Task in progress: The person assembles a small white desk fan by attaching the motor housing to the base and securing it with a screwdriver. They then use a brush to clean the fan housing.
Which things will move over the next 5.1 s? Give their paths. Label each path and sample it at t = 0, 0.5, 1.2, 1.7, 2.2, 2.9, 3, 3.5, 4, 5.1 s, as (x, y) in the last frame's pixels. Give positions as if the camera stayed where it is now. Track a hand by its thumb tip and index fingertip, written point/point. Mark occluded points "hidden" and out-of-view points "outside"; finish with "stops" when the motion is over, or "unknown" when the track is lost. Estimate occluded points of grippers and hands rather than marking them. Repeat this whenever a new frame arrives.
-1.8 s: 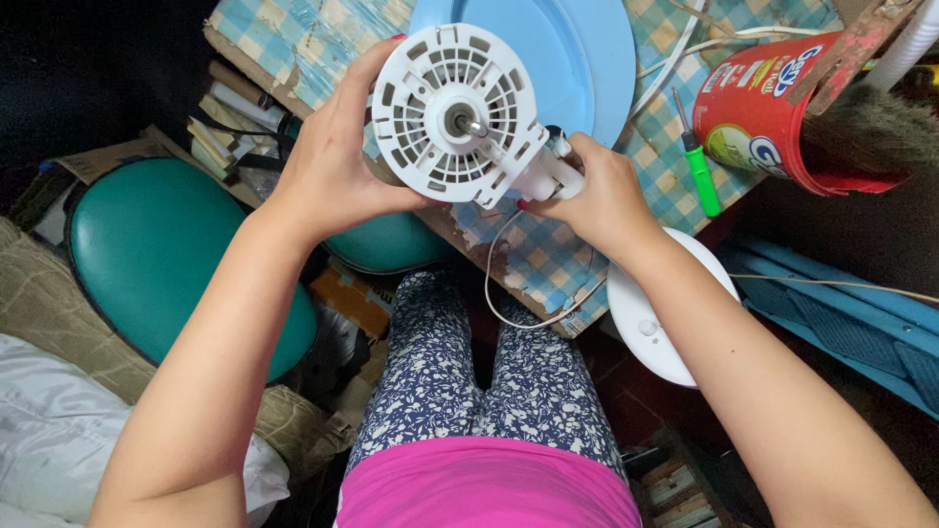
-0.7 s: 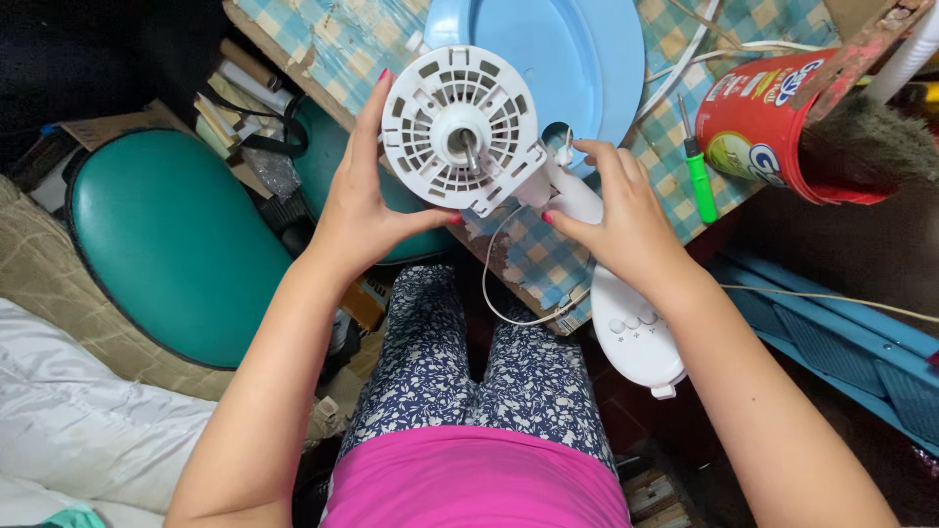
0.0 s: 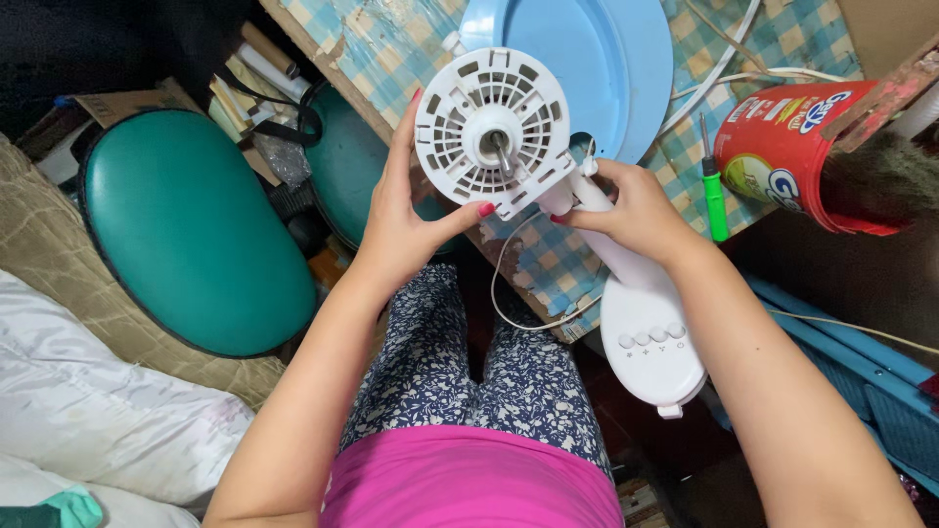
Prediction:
white desk fan body with motor housing: (543, 183) (552, 199) (591, 262) (571, 280) (580, 283) (584, 237) (583, 231) (567, 207) (553, 189) (524, 177)
left hand: (489, 212)/(418, 94) (377, 220)/(404, 119) (459, 296)/(465, 149) (409, 270)/(391, 151) (421, 307)/(417, 156) (413, 217)/(423, 99) (451, 225)/(439, 101) (477, 223)/(421, 71) (501, 199)/(447, 56) (478, 196)/(429, 67)
right hand: (563, 223)/(571, 184) (559, 250)/(606, 221) (637, 283)/(639, 246) (660, 292)/(650, 254) (647, 299)/(654, 264) (597, 293)/(634, 246) (599, 280)/(630, 235) (572, 258)/(594, 219) (541, 237)/(563, 209) (537, 168)/(543, 119)

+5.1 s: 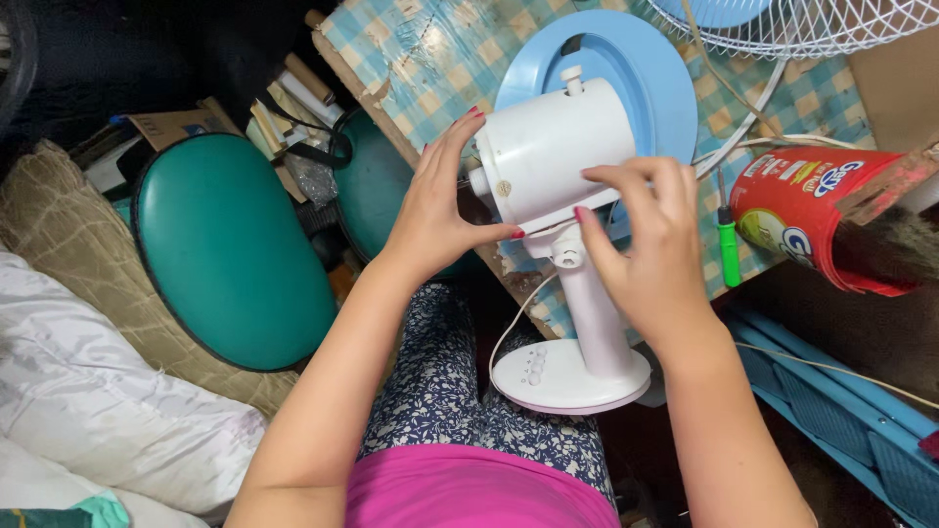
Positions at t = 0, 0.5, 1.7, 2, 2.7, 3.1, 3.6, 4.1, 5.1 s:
white desk fan body with motor housing: (565, 227) (559, 265) (558, 238) (567, 235) (564, 228) (590, 226) (611, 231) (599, 227) (608, 218)
left hand: (515, 237)/(481, 117) (517, 237)/(468, 112) (519, 226)/(508, 158) (504, 232)/(472, 162) (503, 244)/(495, 222) (518, 247)/(495, 204) (597, 247)/(534, 169) (589, 221)/(574, 84) (599, 202)/(613, 62)
right hand: (580, 222)/(591, 178) (510, 200)/(510, 183) (570, 206)/(575, 193) (633, 224)/(638, 221) (541, 266)/(603, 212) (576, 265)/(598, 222) (598, 276)/(580, 232) (578, 263)/(562, 239) (628, 201)/(642, 177)

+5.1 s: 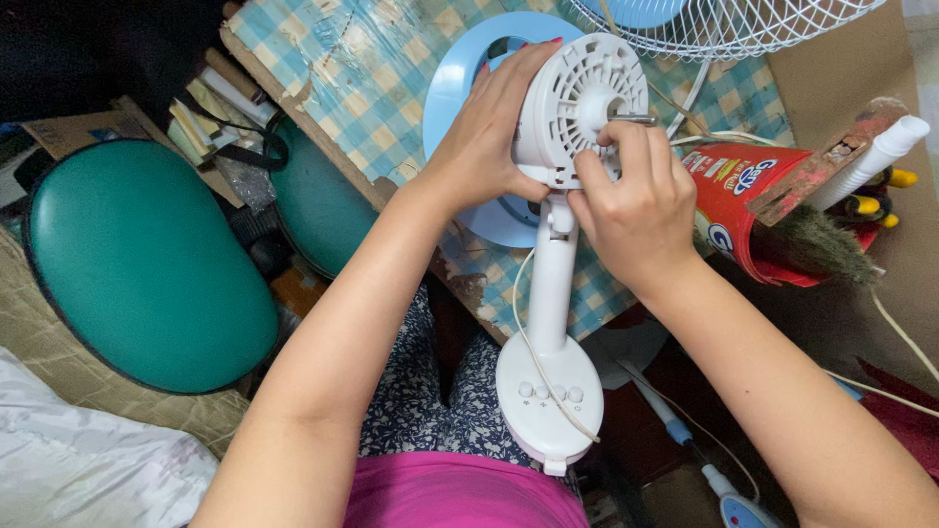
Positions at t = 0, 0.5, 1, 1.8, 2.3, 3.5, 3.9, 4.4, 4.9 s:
white desk fan body with motor housing: (558, 213) (580, 208) (579, 218) stops
left hand: (550, 195)/(554, 49) (587, 201)/(608, 60) (587, 203)/(621, 51) (580, 206)/(608, 67) (575, 212)/(608, 71) (591, 206)/(594, 67) (593, 201)/(595, 64) (591, 198)/(598, 66) (597, 189)/(588, 62)
right hand: (576, 194)/(589, 169) (620, 193)/(641, 171) (619, 194)/(640, 172) (635, 211)/(633, 191) (628, 205)/(633, 206) (611, 211)/(632, 172) (619, 205)/(638, 169) (604, 198)/(645, 120) (612, 184)/(649, 107)

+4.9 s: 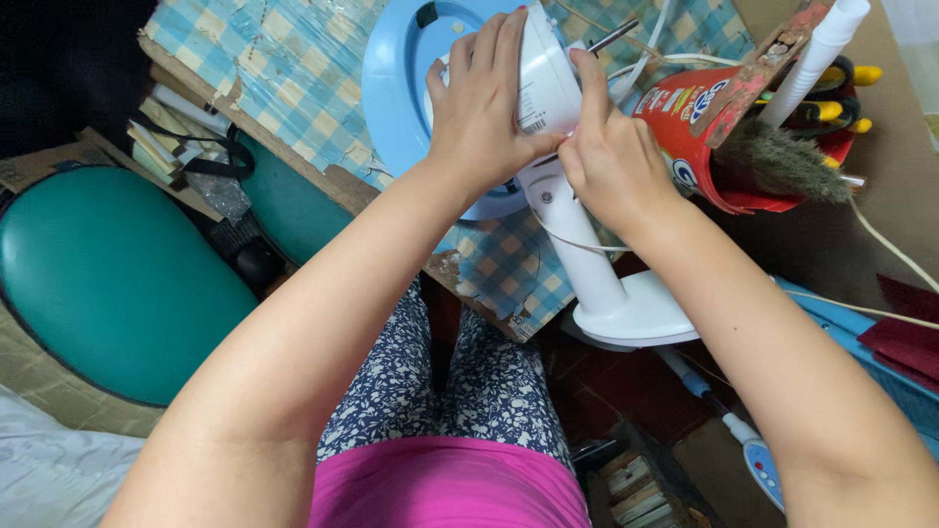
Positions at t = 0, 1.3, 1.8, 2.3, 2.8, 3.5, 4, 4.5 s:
white desk fan body with motor housing: (546, 183) (522, 207) (497, 202) (489, 213) (463, 193) (497, 199) (518, 204) (587, 220)
left hand: (556, 145)/(515, 12) (473, 220)/(439, 75) (455, 223)/(404, 45) (465, 203)/(414, 70) (443, 200)/(388, 85) (468, 242)/(490, 195) (449, 247)/(449, 239) (442, 237)/(444, 227)
right hand: (568, 138)/(586, 47) (516, 250)/(552, 221) (493, 242)/(534, 209) (529, 229)/(545, 210) (474, 204)/(472, 206) (480, 177)/(500, 185) (482, 180)/(505, 187) (494, 174)/(504, 188)

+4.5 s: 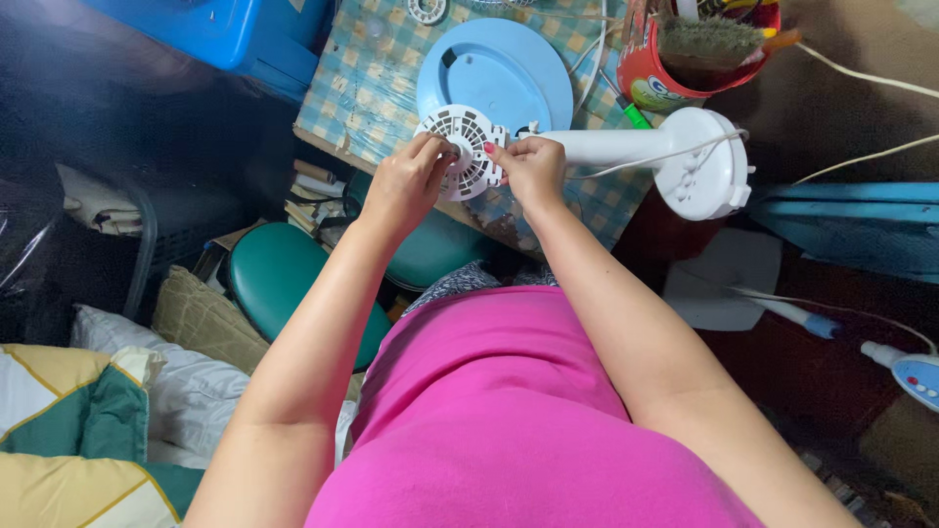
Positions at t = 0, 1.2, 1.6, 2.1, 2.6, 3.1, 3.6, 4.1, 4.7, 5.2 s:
white desk fan body with motor housing: (546, 142) (535, 148) (532, 148) (549, 162) (547, 173) (542, 170) (534, 176) (534, 178) (524, 130) (507, 121)
left hand: (448, 160)/(447, 152) (456, 161)/(451, 153) (457, 160)/(453, 150) (458, 187)/(436, 149) (455, 197)/(443, 167) (471, 216)/(444, 188) (474, 227)/(451, 210) (478, 228)/(453, 211) (459, 162)/(432, 138) (449, 147)/(412, 110)
right hand: (489, 147)/(501, 157) (506, 156)/(505, 164) (496, 167)/(497, 170) (523, 184)/(527, 191) (515, 197)/(513, 205) (512, 209)/(526, 218) (508, 225)/(523, 221) (509, 224)/(527, 221) (503, 164)/(510, 163) (520, 115)/(514, 121)

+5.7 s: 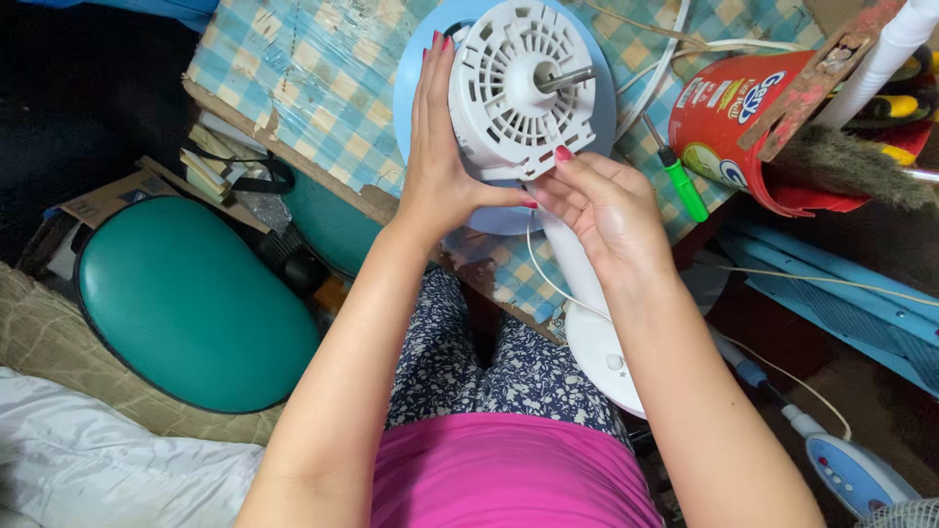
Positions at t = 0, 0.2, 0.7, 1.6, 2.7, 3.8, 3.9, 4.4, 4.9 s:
white desk fan body with motor housing: (546, 154) (546, 157) (546, 171) (559, 152) (573, 148) (518, 63) (519, 59) (529, 67) (550, 159)
left hand: (538, 198)/(444, 47) (528, 196)/(448, 40) (516, 183)/(479, 26) (532, 181)/(458, 41) (522, 178)/(465, 26) (527, 186)/(566, 134) (529, 181)/(559, 131) (600, 215)/(637, 156) (411, 299)/(398, 274)
right hand: (568, 157)/(556, 163) (571, 160)/(554, 167) (557, 201)/(574, 153) (570, 168)/(563, 170) (518, 168)/(571, 104) (516, 167)/(555, 129) (516, 173)/(561, 128) (522, 172)/(564, 120) (546, 210)/(601, 145)

